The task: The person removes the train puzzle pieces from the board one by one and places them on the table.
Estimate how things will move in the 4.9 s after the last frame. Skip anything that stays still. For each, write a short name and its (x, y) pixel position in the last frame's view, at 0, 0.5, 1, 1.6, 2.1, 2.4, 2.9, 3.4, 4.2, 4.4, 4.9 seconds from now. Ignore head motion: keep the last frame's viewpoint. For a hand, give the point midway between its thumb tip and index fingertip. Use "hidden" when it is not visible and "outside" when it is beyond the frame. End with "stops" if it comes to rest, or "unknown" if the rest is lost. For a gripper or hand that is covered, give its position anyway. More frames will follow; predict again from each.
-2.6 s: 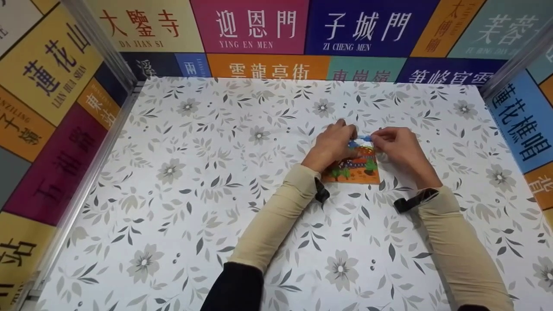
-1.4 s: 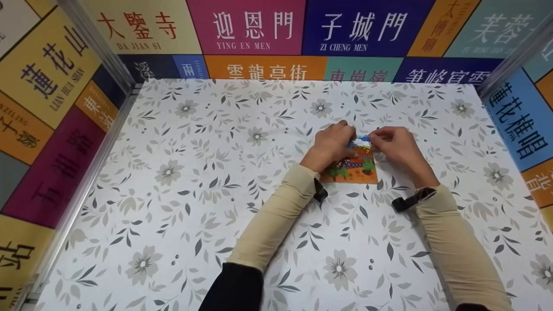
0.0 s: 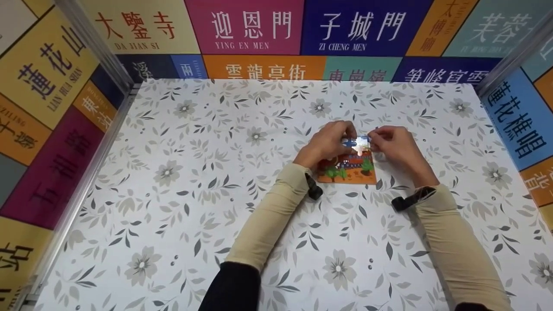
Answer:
puzzle piece with white cloud and red patch: (360, 144) (360, 143) (362, 143) (362, 146) (360, 145) (359, 144) (354, 141) (318, 138) (302, 139) (303, 139) hidden
left hand: (360, 141) (364, 140) (366, 141) (364, 145) (365, 147) (365, 145) (357, 135) (324, 131) (308, 132) (308, 132) (318, 133)

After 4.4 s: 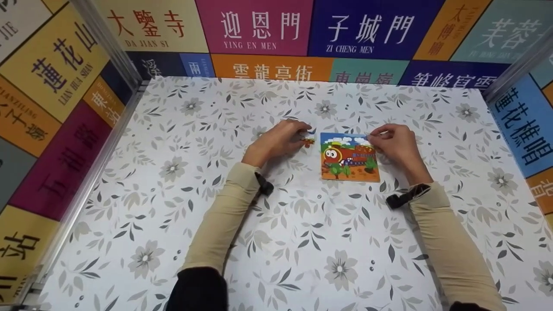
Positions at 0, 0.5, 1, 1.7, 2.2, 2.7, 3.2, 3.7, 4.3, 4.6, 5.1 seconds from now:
left hand: (313, 132) (323, 134) (339, 142) (347, 140) (348, 142) (347, 144) (349, 142) (349, 141) (351, 137) (353, 139) (354, 144)

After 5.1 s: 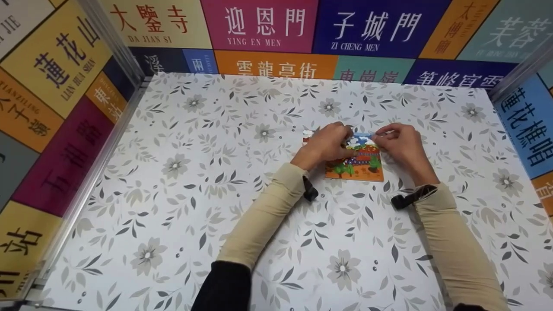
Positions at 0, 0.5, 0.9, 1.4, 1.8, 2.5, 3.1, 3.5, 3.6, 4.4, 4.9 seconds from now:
puzzle piece with blue sky between clouds: (358, 139) (358, 139) (358, 140) (359, 139) (353, 132) (324, 119) (296, 126) (292, 133) stops
left hand: (358, 143) (360, 142) (361, 143) (362, 141) (355, 129) (327, 117) (298, 123) (294, 130) (293, 131) (298, 128) (327, 133)

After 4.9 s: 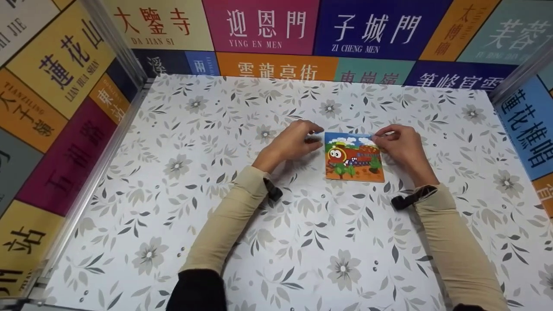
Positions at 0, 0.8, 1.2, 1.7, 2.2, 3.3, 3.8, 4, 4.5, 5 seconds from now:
corner puzzle piece with cloud and train chimney: (335, 143) (335, 143) (335, 143) (335, 143) (337, 140) (336, 139) (324, 128) (315, 128) (292, 126) (278, 132)
left hand: (327, 134) (338, 141) (340, 143) (341, 144) (343, 138) (340, 135) (327, 126) (318, 124) (296, 122) (280, 128)

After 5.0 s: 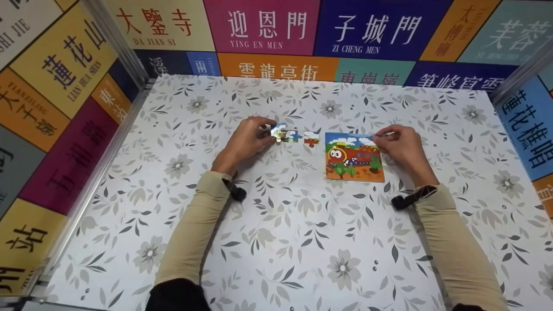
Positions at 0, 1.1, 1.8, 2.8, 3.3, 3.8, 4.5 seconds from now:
left hand: (281, 128) (277, 131) (304, 131) (354, 147) (374, 152) stops

